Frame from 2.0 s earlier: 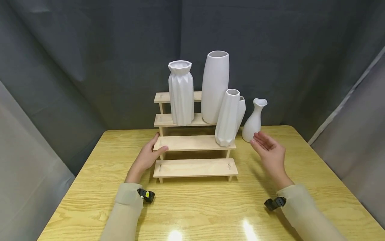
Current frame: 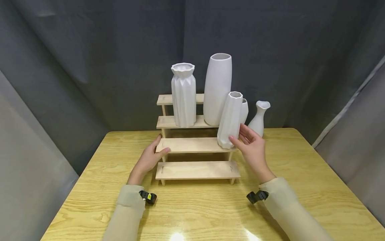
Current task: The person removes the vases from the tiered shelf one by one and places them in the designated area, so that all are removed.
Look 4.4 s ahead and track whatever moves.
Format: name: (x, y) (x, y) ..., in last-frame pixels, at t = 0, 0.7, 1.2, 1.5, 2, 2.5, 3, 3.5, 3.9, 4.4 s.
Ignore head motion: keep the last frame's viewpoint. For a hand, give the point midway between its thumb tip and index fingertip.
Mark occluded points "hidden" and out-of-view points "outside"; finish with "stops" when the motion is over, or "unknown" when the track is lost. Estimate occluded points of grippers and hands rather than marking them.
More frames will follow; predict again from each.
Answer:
white faceted tapered vase: (230, 120) (230, 120) (230, 121) (230, 122) (233, 124) (237, 128) (244, 132) (249, 135) (253, 137) (258, 141)
right hand: (239, 130) (234, 126) (234, 126) (234, 127) (236, 129) (240, 133) (246, 137) (251, 141) (256, 143) (260, 145)

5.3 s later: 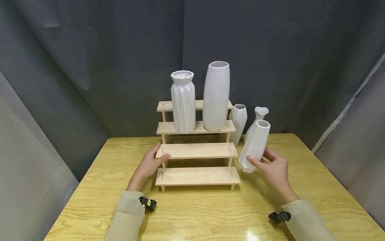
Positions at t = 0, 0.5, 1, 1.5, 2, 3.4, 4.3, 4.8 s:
white faceted tapered vase: (254, 147) (252, 145) (250, 142) (245, 139) (242, 137) (237, 134) stops
right hand: (257, 151) (255, 149) (252, 146) (249, 144) (246, 142) (243, 140) stops

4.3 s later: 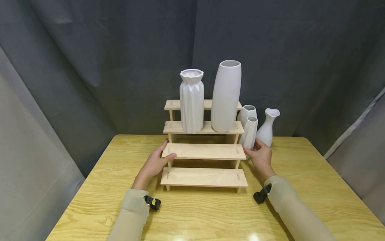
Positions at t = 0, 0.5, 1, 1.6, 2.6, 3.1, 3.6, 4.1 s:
right hand: (251, 142) (251, 142) (251, 142) (252, 140) (260, 143) (255, 143) (249, 137) (245, 131)

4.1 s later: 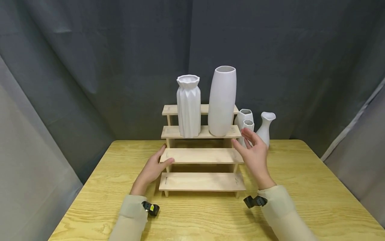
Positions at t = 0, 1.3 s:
right hand: (242, 134) (228, 119)

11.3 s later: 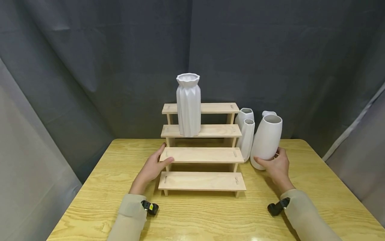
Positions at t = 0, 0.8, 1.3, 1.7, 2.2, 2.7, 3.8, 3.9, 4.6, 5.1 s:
right hand: (268, 151) (268, 150) (268, 151) (267, 151) (268, 151) (271, 152) (270, 157) (269, 158) (262, 162) (255, 163)

